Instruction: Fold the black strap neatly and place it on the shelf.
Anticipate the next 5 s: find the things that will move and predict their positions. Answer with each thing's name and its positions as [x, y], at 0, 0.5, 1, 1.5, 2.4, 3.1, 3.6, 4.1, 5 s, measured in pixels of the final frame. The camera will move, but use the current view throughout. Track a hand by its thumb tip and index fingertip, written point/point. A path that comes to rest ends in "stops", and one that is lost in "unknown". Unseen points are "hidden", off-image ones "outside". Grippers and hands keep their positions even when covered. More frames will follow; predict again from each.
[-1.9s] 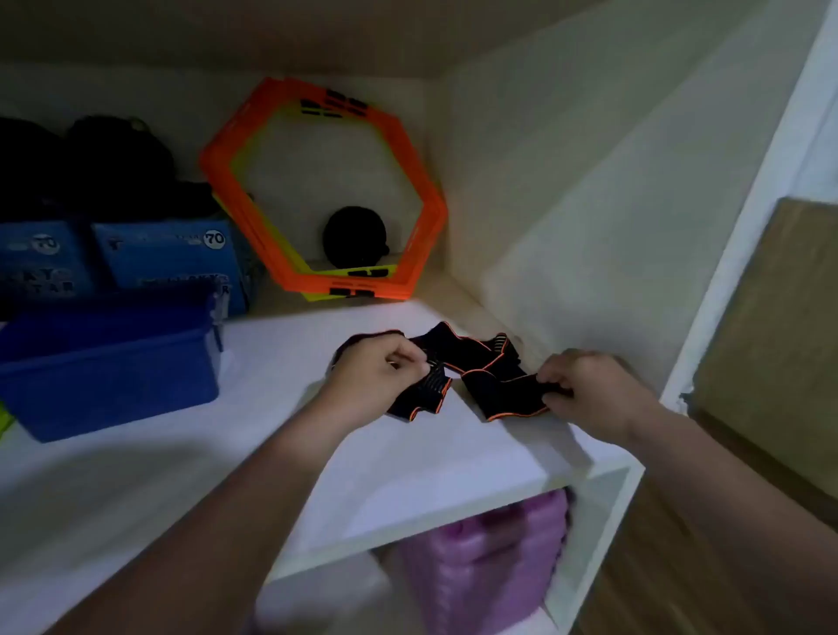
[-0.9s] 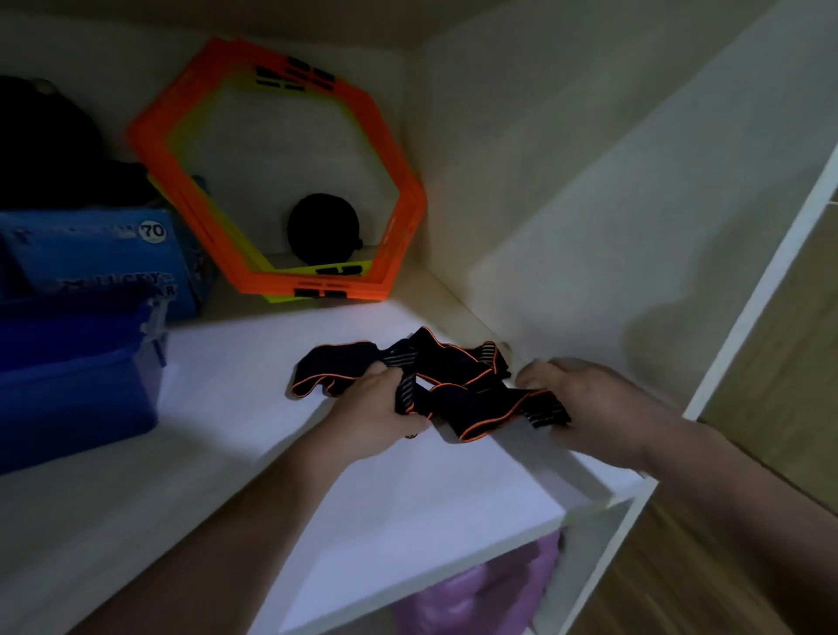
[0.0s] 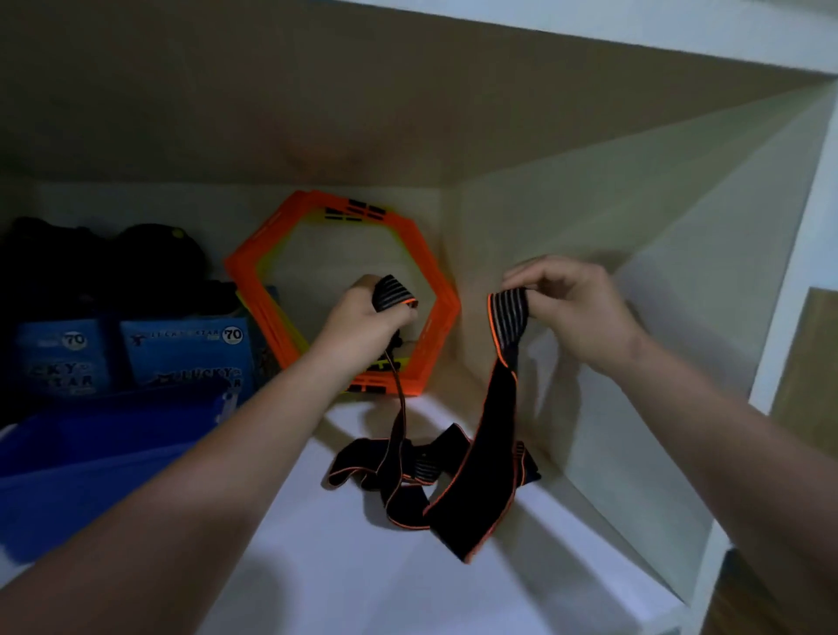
black strap with orange edges: [465, 511] [457, 527] [470, 446] [468, 425] [425, 423] [416, 412] [335, 480] [280, 561] [250, 553]
left hand: [416, 310]/[405, 306] [464, 347]/[470, 344] [452, 349]/[452, 323] [432, 292]/[443, 292] [415, 270]/[443, 256] [427, 365]/[462, 339] [328, 531]/[346, 501] [253, 585]/[244, 538] outside/[235, 599]
right hand: [518, 298]/[508, 289] [479, 336]/[482, 323] [480, 328]/[479, 329] [457, 298]/[471, 305] [438, 267]/[445, 263] [428, 244]/[439, 250] [345, 299]/[349, 301] [276, 419]/[291, 424] outside/[273, 581]

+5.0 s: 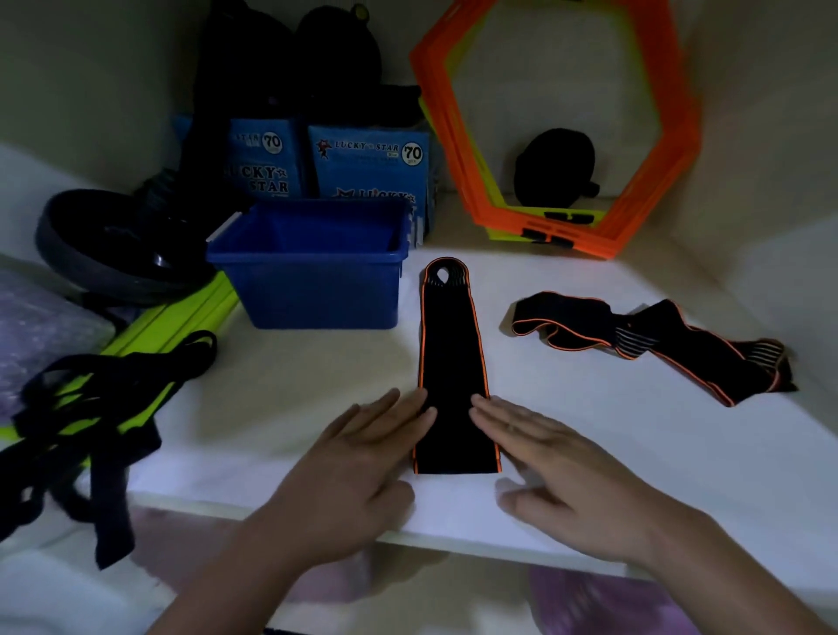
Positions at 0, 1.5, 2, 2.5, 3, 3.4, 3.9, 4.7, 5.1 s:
black strap with orange edges: [453, 373] [461, 388] [486, 405] [489, 398] [499, 414] [508, 420] [512, 411] [684, 398] outside
left hand: [400, 483]/[438, 409] [441, 475]/[449, 437] [458, 440]/[454, 453] [463, 412]/[450, 396] [453, 453]/[476, 428] [471, 392]/[441, 439] [498, 389]/[479, 400] [618, 388]/[633, 365] outside/[832, 415]
right hand: [497, 483]/[473, 405] [502, 480]/[477, 419] [512, 433]/[540, 456] [514, 423]/[517, 401] [535, 479]/[514, 429] [532, 433]/[547, 441] [533, 412]/[530, 405] [715, 417]/[686, 369] outside

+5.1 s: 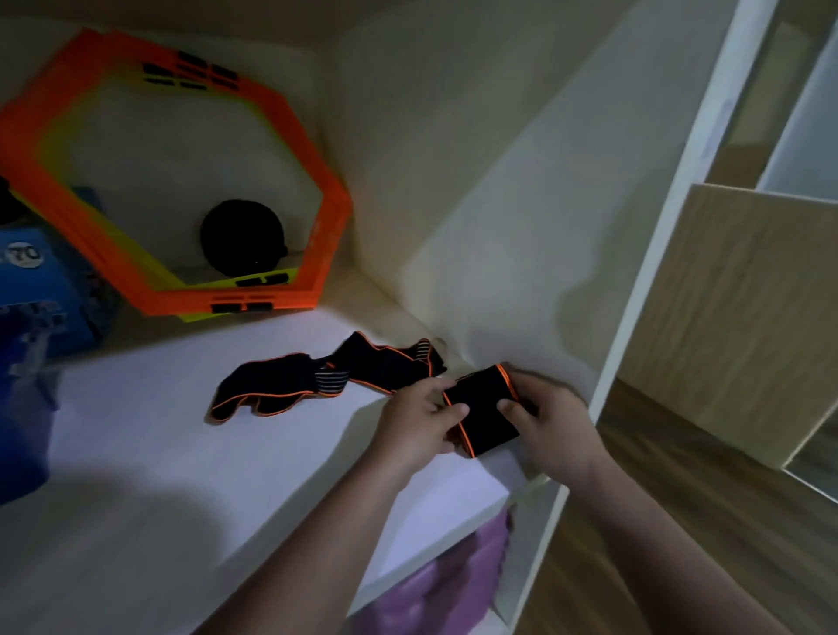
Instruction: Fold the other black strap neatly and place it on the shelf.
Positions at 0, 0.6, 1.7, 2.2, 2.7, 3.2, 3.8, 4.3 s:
black strap with orange edges: [482, 410] [495, 397] [476, 407] stops
black strap with orange edges: [330, 374] [330, 374] [360, 360] [358, 341] [328, 274] [226, 338] [217, 336] [256, 315]
left hand: [465, 409]/[454, 384] [480, 397]/[462, 381] [334, 384]/[326, 378] [284, 297]/[278, 305] [213, 176]/[240, 171] [219, 122]/[254, 143] [142, 99]/[191, 123] [254, 293]/[297, 256]
right hand: [505, 403]/[493, 377] [505, 429]/[516, 384] [434, 352]/[437, 352] [412, 283]/[404, 286] [313, 167]/[315, 169] [256, 126]/[274, 127] [181, 100]/[197, 100] [212, 52]/[218, 64]

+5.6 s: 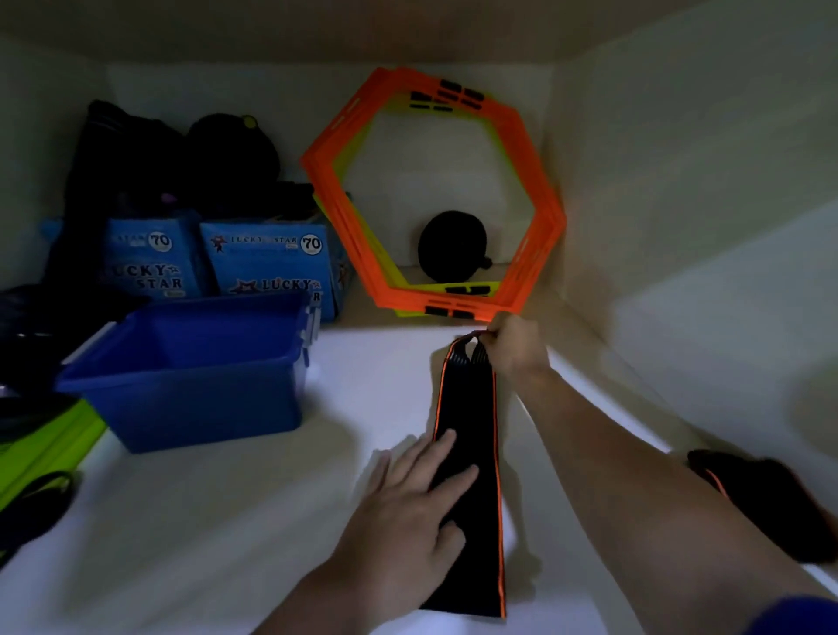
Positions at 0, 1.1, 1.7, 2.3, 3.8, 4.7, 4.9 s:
black strap with orange edges: [469, 471] [474, 464] [468, 460] [484, 476] [483, 462] [491, 486] [489, 488]
left hand: [454, 524]/[480, 454] [449, 529]/[458, 537] [451, 506]/[459, 492] [462, 526]/[471, 520] [455, 510]/[472, 463] [465, 489]/[451, 482] [463, 481]/[452, 491]
right hand: [486, 335]/[489, 341] [518, 540]/[511, 537] [502, 504]/[509, 485] [522, 534]/[506, 513] [511, 538]/[503, 464] [529, 489]/[511, 464] [528, 489]/[515, 499]

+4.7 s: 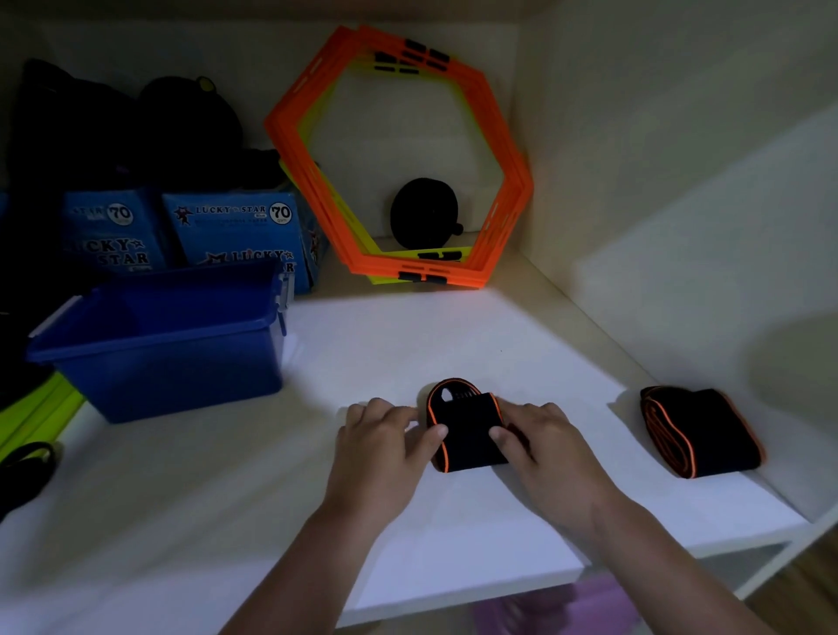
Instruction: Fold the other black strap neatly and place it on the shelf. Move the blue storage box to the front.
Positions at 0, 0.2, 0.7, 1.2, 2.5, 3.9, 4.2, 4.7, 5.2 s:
black strap with orange edges: [465, 427] [463, 429] [469, 426] [465, 425] [616, 363] hidden hidden [628, 359] [628, 359]
blue plastic storage box: [166, 340] [166, 340] [166, 340] [166, 340] [166, 340] [165, 336] [217, 330] [347, 352] [373, 428]
left hand: [440, 428]/[428, 428] [438, 422]/[430, 436] [453, 454]/[442, 411] [447, 446]/[448, 421] [594, 348]/[570, 357] [87, 322]/[64, 346] [148, 332]/[128, 355] [250, 369]/[252, 366] [253, 489]/[246, 472]
right hand: [499, 426]/[483, 407] [499, 427]/[487, 439] [495, 440]/[475, 396] [491, 444]/[473, 404] [653, 339]/[662, 341] [213, 321]/[250, 315] [270, 315]/[302, 317] [422, 351]/[435, 344] [485, 457]/[486, 409]

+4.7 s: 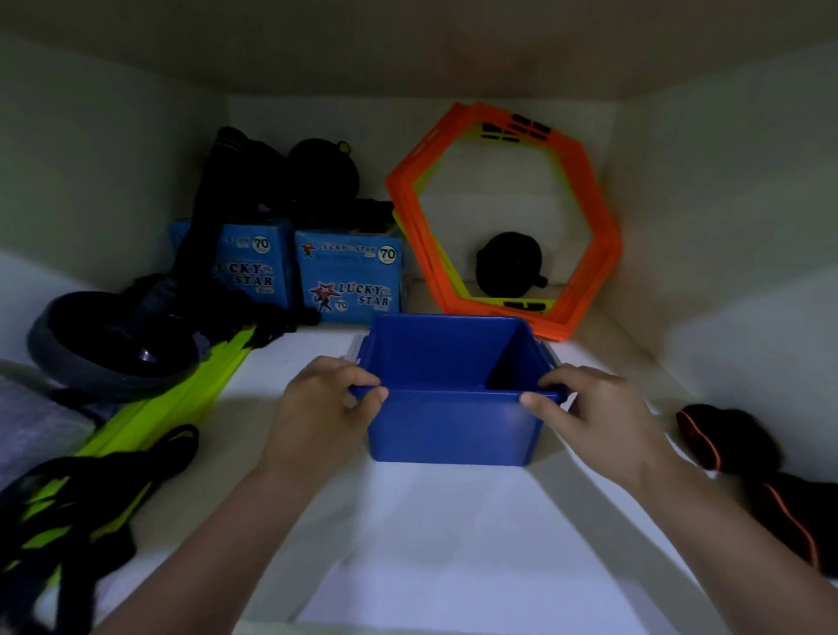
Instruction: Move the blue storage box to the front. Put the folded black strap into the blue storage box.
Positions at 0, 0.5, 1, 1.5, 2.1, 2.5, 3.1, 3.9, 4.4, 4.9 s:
black strap with orange edges: [799, 521] [799, 521] [799, 521] [799, 521] outside outside [577, 378] [510, 392] [439, 458] [444, 456]
blue plastic storage box: [454, 389] [490, 463] [503, 455] [503, 455] [503, 455] [503, 455] [485, 459] [493, 407] [504, 416] [503, 413]
left hand: [376, 392]/[377, 389] [397, 496]/[393, 480] [612, 378]/[590, 343] outside/[817, 429] outside/[811, 486] [810, 423]/[832, 386] [375, 367]/[336, 336] [375, 389]/[364, 350] [384, 401]/[377, 361] [384, 397]/[403, 378]
right hand: [528, 398]/[538, 393] [607, 508]/[598, 464] [726, 413]/[741, 360] outside outside outside [605, 375]/[594, 360] [530, 384]/[522, 362] [460, 447]/[463, 440] [623, 371]/[642, 328]

